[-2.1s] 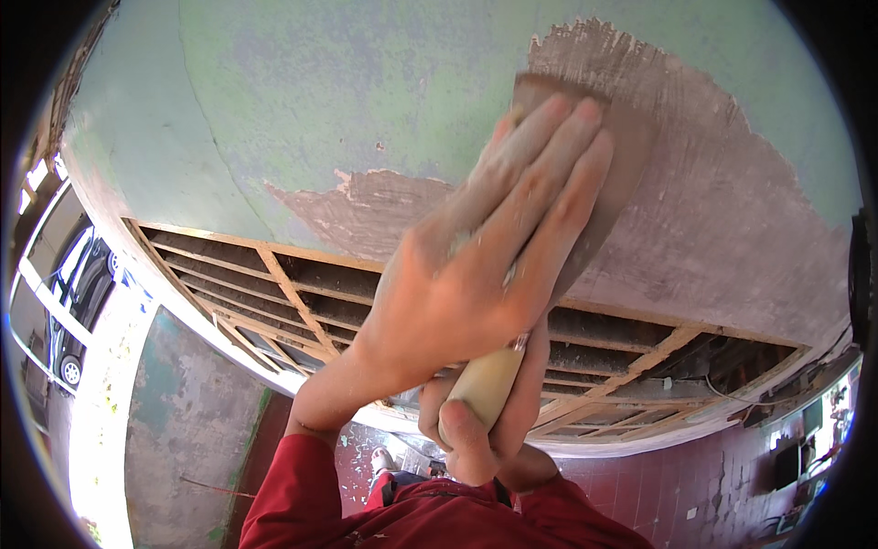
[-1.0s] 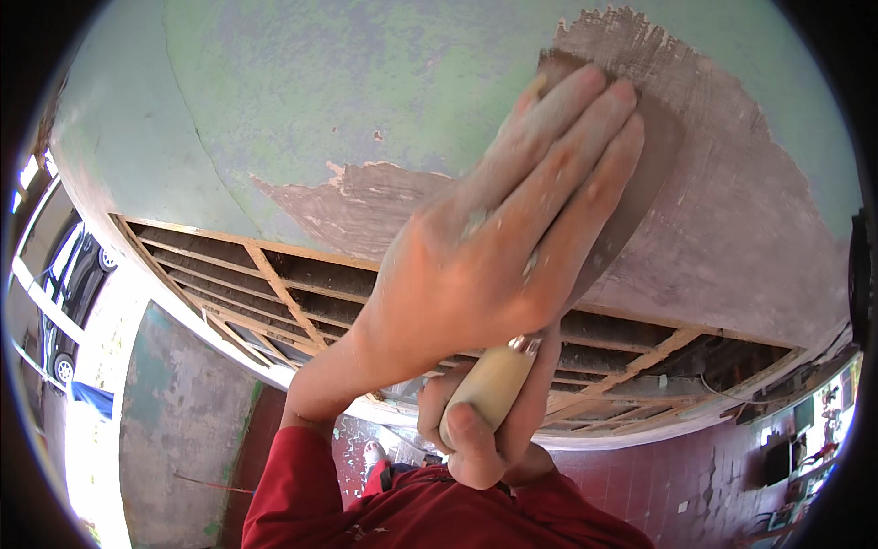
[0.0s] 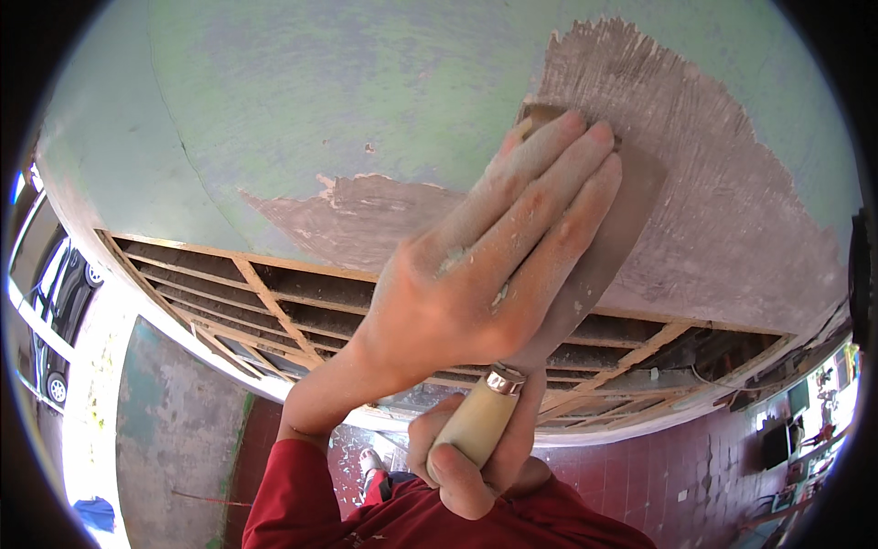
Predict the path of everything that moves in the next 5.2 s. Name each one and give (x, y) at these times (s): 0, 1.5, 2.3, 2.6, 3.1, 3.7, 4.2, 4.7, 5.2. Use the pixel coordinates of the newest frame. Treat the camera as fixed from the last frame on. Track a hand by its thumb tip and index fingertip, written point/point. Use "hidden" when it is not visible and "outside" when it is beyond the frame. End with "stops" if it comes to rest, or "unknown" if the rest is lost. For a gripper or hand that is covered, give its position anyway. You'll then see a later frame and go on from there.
metal paint scraper with a pale wooden handle: (543, 334) (541, 310) (540, 314) (538, 309) (553, 283) (558, 275) (560, 301) (552, 292) (448, 402)
left hand: (569, 225)/(607, 163) (561, 208)/(599, 150) (565, 204)/(613, 140) (568, 198)/(621, 131) (570, 174)/(630, 106) (579, 163)/(642, 100) (578, 182)/(639, 119) (576, 180)/(635, 116) (403, 332)/(417, 316)
right hand: (438, 447)/(521, 323) (441, 421)/(521, 297) (450, 409)/(523, 286) (450, 404)/(527, 277) (460, 404)/(534, 263) (466, 404)/(545, 258) (477, 416)/(549, 268) (465, 408)/(539, 266) (452, 475)/(437, 402)

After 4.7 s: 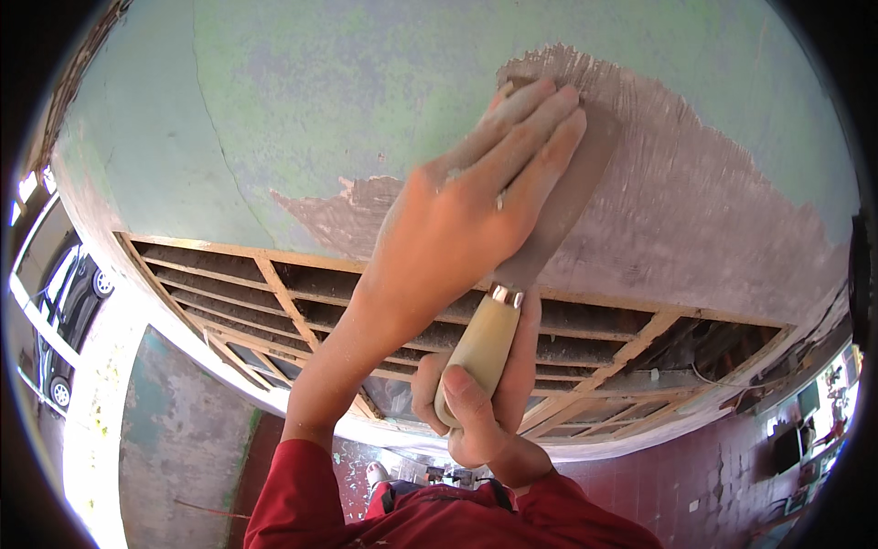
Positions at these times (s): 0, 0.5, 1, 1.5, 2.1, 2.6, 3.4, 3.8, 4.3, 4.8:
metal paint scraper with a pale wooden handle: (525, 265) (448, 389) (463, 414) (489, 331) (498, 312) (489, 310) (486, 307) (485, 313) stops
left hand: (541, 177)/(581, 119) (406, 324)/(419, 307) (345, 430)/(333, 401) (560, 366)/(546, 338) (572, 350)/(550, 316) (549, 337)/(557, 316) (554, 327)/(553, 311) (555, 363)/(535, 320) (543, 358)/(533, 322) (551, 355)/(553, 318)
right hand: (455, 360)/(519, 253) (453, 462)/(438, 393) (484, 474)/(461, 427) (494, 410)/(458, 382) (484, 413)/(481, 330) (463, 402)/(457, 343) (466, 393)/(457, 341) (467, 397)/(461, 334) (458, 410)/(465, 331) (461, 419)/(468, 346)

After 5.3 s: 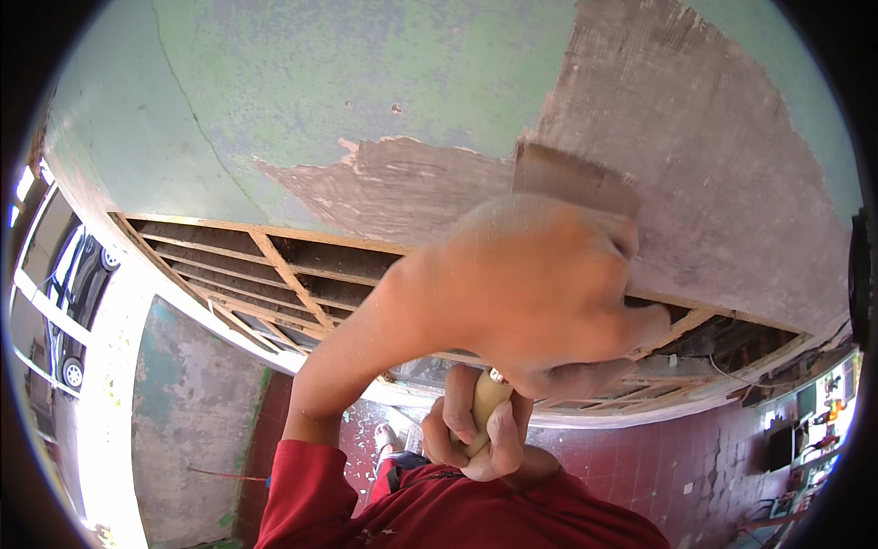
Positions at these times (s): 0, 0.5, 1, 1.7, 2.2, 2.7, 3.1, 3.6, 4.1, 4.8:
metal paint scraper with a pale wooden handle: (524, 310) (530, 303) (525, 307) (528, 302) (533, 278) (537, 273) (537, 276) (534, 282) (536, 291) (539, 281)
left hand: (601, 357)/(590, 317) (607, 356)/(597, 313) (604, 352)/(599, 314) (615, 347)/(615, 308) (629, 336)/(628, 290) (635, 336)/(631, 288) (632, 324)/(638, 278) (625, 319)/(652, 287) (629, 313)/(657, 284) (634, 316)/(654, 288)
right hand: (499, 407)/(497, 337) (504, 398)/(494, 332) (501, 399)/(484, 332) (507, 393)/(484, 331) (506, 379)/(483, 321) (512, 373)/(478, 303) (514, 369)/(483, 306) (513, 379)/(496, 307) (518, 364)/(481, 308) (525, 369)/(499, 307)

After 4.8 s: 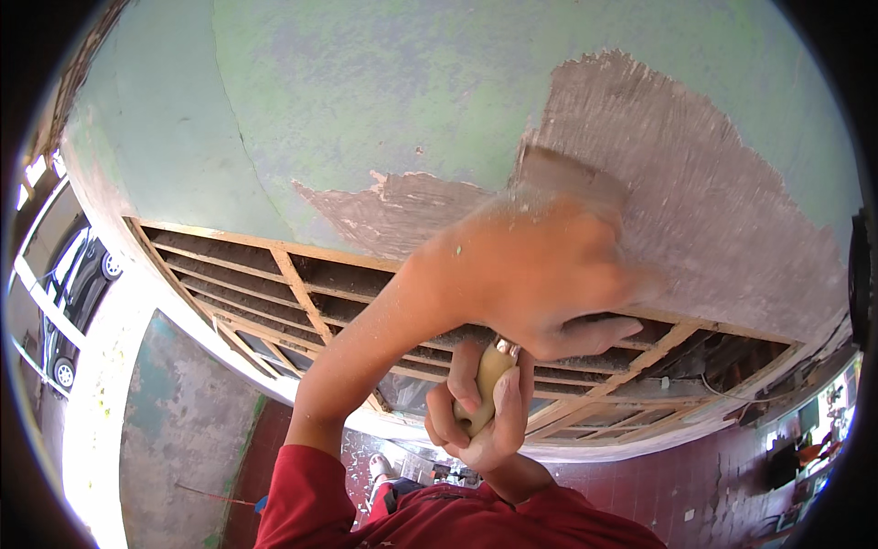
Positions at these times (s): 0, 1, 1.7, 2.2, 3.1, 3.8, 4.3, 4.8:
metal paint scraper with a pale wooden handle: (527, 294) (530, 271) (532, 277) (536, 284) (541, 268) (541, 273) (554, 264) (535, 295)
left hand: (608, 321)/(623, 296) (628, 268)/(632, 251) (632, 280)/(644, 259) (636, 286)/(634, 261) (646, 282)/(654, 255) (644, 278)/(644, 259) (653, 279)/(661, 252) (620, 302)/(623, 286)
right hand: (517, 368)/(494, 315) (525, 320)/(498, 268) (528, 327)/(503, 263) (534, 328)/(503, 262) (534, 324)/(506, 253) (538, 324)/(506, 260) (553, 328)/(525, 263) (527, 355)/(494, 297)

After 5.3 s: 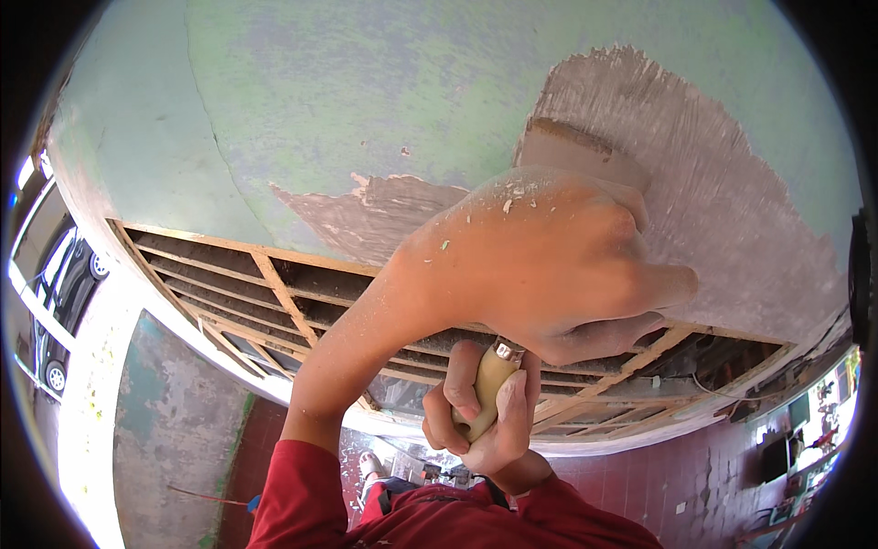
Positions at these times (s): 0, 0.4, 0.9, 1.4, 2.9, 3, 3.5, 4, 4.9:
metal paint scraper with a pale wooden handle: (532, 295) (528, 294) (522, 304) (531, 278) (532, 298) (541, 272) (541, 294) (470, 408) (518, 523)
left hand: (624, 325)/(631, 294) (617, 310)/(631, 297) (618, 316)/(621, 301) (634, 304)/(626, 271) (630, 293)/(647, 278) (639, 274)/(649, 256) (639, 287)/(646, 267) (472, 399)/(493, 390) (446, 484)/(457, 468)
right hand: (525, 372)/(485, 325) (503, 374)/(480, 316) (515, 375)/(483, 324) (527, 356)/(498, 287) (539, 346)/(498, 282) (542, 333)/(503, 265) (552, 345)/(519, 282) (458, 441)/(463, 435) (504, 524)/(506, 525)

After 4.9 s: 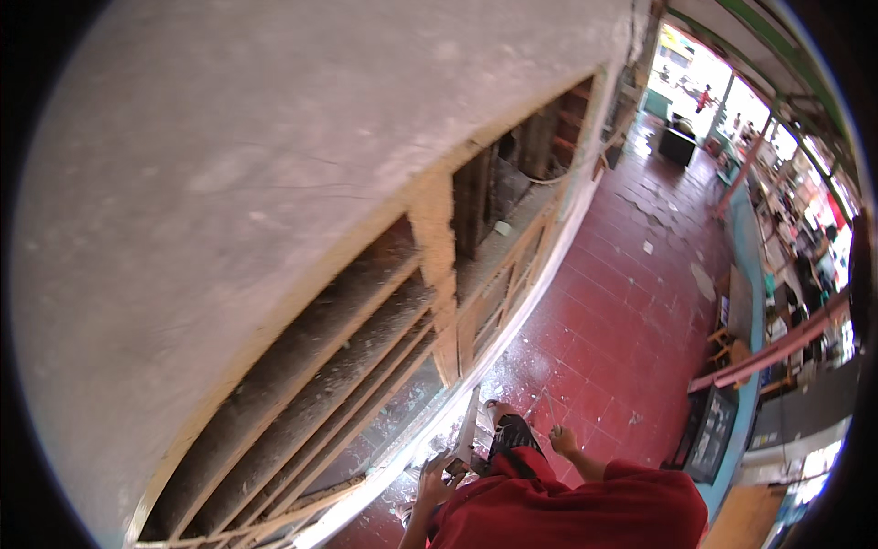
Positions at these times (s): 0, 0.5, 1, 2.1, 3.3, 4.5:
metal paint scraper with a pale wooden handle: (554, 419) (541, 418) (528, 409) (506, 379) (466, 376) (415, 470)
left hand: (464, 476)/(455, 457) (456, 476)/(458, 462) (461, 476)/(461, 462) (466, 467)/(460, 446) (468, 466)/(448, 441) (474, 459)/(466, 448)
right hand: (546, 432)/(549, 430) (534, 430)/(537, 427) (521, 424)/(525, 422) (502, 399)/(508, 402) (465, 399)/(454, 387) (422, 480)/(413, 484)

